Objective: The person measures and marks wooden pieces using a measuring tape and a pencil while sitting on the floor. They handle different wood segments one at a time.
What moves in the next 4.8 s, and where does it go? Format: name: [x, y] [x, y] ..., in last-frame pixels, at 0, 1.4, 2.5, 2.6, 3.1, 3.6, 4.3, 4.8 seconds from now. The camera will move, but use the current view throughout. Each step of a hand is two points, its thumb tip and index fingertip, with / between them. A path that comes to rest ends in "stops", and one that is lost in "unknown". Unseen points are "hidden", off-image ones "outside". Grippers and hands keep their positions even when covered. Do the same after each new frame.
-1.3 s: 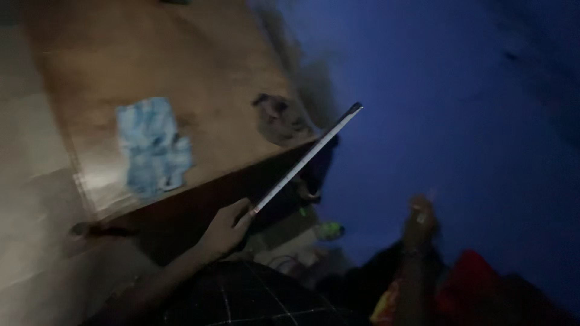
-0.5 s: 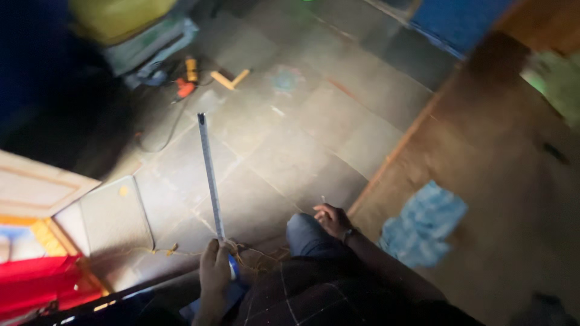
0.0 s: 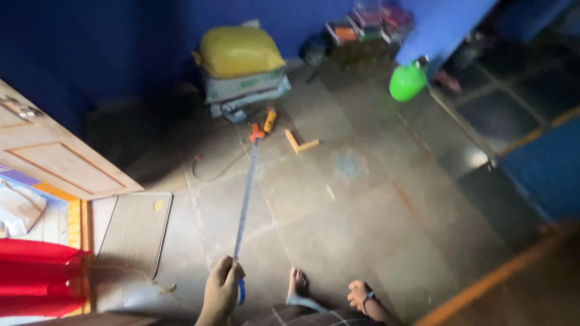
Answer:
blue and white measuring tape: [240, 286] outside outside outside hidden hidden outside outside
red curtain: [41, 279] [41, 279] outside outside outside hidden hidden hidden
left hand: [236, 261]/[240, 270] outside outside outside outside outside outside outside
right hand: [346, 283]/[343, 282] [103, 156]/[104, 162] outside outside outside outside outside outside

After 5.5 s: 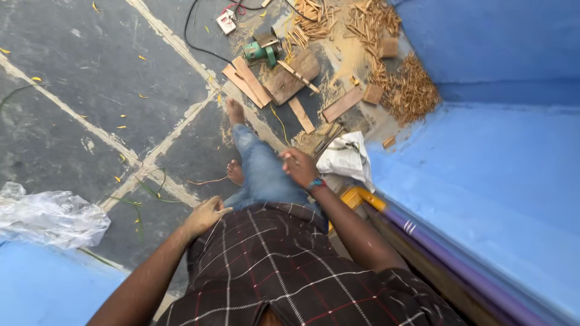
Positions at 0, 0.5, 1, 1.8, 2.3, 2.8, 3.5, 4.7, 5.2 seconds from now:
blue and white measuring tape: [193, 204] [177, 154] [166, 122] [156, 117] hidden hidden hidden [234, 76] [239, 74]
pencil: [288, 157] [254, 112] [232, 83] [219, 47] [286, 80] [260, 74] [258, 56] [260, 80] [270, 76]
left hand: [230, 206]/[220, 206] [195, 155]/[191, 163] [168, 122]/[161, 115] [163, 121]/[158, 116] [175, 66]/[172, 63] [224, 40]/[224, 39] [225, 72]/[230, 61] [235, 85]/[241, 70] [246, 86]/[251, 67]
right hand: [286, 154]/[281, 156] [250, 93]/[250, 95] [238, 92]/[231, 91] [225, 60]/[220, 55] [289, 86]/[289, 82] [253, 84]/[255, 80] [238, 73]/[249, 63] [246, 81]/[255, 73] [249, 83]/[260, 75]

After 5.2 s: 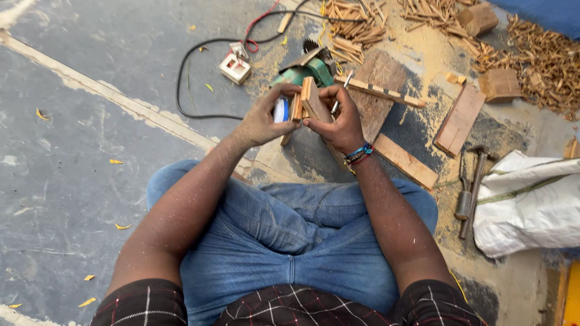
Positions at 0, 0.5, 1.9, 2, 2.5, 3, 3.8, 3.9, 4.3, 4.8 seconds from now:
blue and white measuring tape: [281, 110] [275, 115] [250, 92] [254, 95] [287, 138] [279, 137] [281, 141] [281, 139] [281, 137] [284, 134]
pencil: [343, 91] [335, 93] [350, 91] [351, 87] [372, 117] [339, 120] stops
long plywood strip with dark-streaked edge: [292, 120] [270, 146] [285, 126] [288, 130] [296, 201] [293, 188] [297, 184] stops
long pale plywood strip: [321, 116] [312, 116] [318, 132] [316, 139] [329, 186] [322, 181] stops
small wooden block: [300, 107] [293, 114] [284, 84] [291, 87] [325, 121] [308, 128] [307, 126] stops
left hand: [301, 128]/[300, 89] [292, 133]/[290, 98] [272, 100]/[270, 74] [279, 105]/[275, 78] [312, 126]/[302, 130] [300, 128]/[293, 129] [300, 125]/[294, 128] [300, 125]/[295, 127] [300, 124]/[294, 125] [304, 128]/[295, 127]
right hand: [304, 123]/[320, 99] [299, 131]/[314, 100] [319, 109]/[335, 71] [318, 117]/[334, 73] [339, 131]/[336, 111] [326, 124]/[317, 121] stops

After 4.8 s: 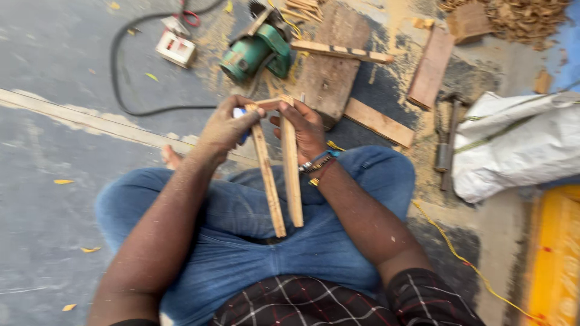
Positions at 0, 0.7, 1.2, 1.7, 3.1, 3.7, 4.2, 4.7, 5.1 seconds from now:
blue and white measuring tape: [241, 122] [246, 122] [238, 114] [199, 184] [144, 175] hidden hidden hidden hidden
pencil: [302, 99] [305, 97] [300, 105] [293, 118] hidden hidden [178, 130] [167, 148] [182, 132]
long plywood strip with dark-streaked edge: [267, 172] [269, 171] [266, 178] [261, 228] [160, 183] [152, 182] [152, 179] [152, 176] [147, 176]
long pale plywood strip: [291, 163] [292, 161] [292, 175] [304, 273] [189, 184] [183, 186] [170, 202] stops
small wooden block: [268, 105] [273, 104] [268, 105] [238, 150] [178, 173] [174, 171] [169, 169] [166, 175] [170, 159]
left hand: [262, 112]/[254, 111] [255, 105]/[258, 102] [257, 111]/[253, 105] [230, 174]/[217, 156] [174, 169]/[176, 165] [161, 165]/[161, 155] [169, 182]/[139, 145] [156, 194]/[131, 157] [154, 171]/[152, 149]
right hand: [285, 106]/[279, 102] [288, 106]/[282, 101] [282, 105]/[276, 100] [265, 154]/[256, 117] [204, 167]/[203, 160] [208, 173]/[210, 168] [169, 170]/[175, 151] [164, 191]/[169, 165] [171, 166]/[170, 154]

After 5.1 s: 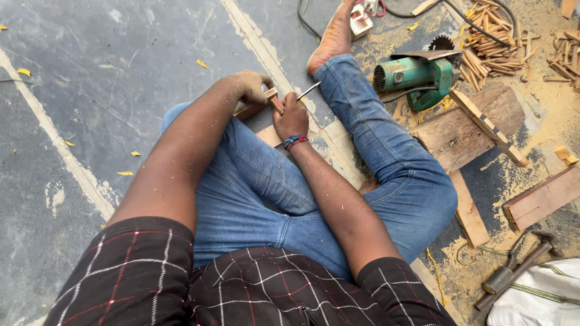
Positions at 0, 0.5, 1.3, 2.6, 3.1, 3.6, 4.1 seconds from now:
pencil: [307, 91] [309, 91] [309, 90] [313, 105] [311, 103] [301, 109] [314, 105]
long pale plywood strip: [268, 137] [268, 137] [268, 137] [282, 142] [278, 135] [279, 140] [272, 123]
left hand: [263, 104]/[272, 87] [266, 108]/[279, 89] [274, 109]/[277, 98] stops
right hand: [277, 110]/[286, 101] [279, 110]/[287, 102] [279, 108]/[287, 104] [294, 147]/[294, 119] [297, 140]/[291, 118] [295, 148]/[289, 125] [288, 121]/[293, 116]

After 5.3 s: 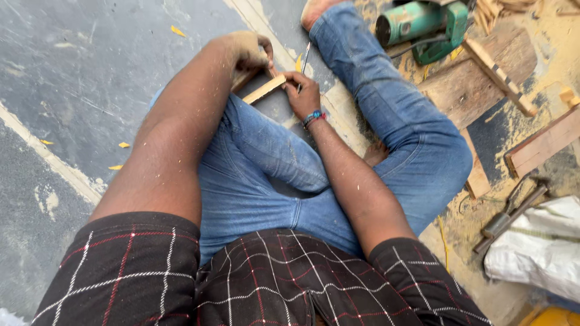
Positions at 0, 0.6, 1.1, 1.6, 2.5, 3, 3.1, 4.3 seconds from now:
left hand: [268, 67]/[266, 62] [267, 70]/[270, 62] [263, 69]/[270, 61] [269, 69]/[277, 61] stops

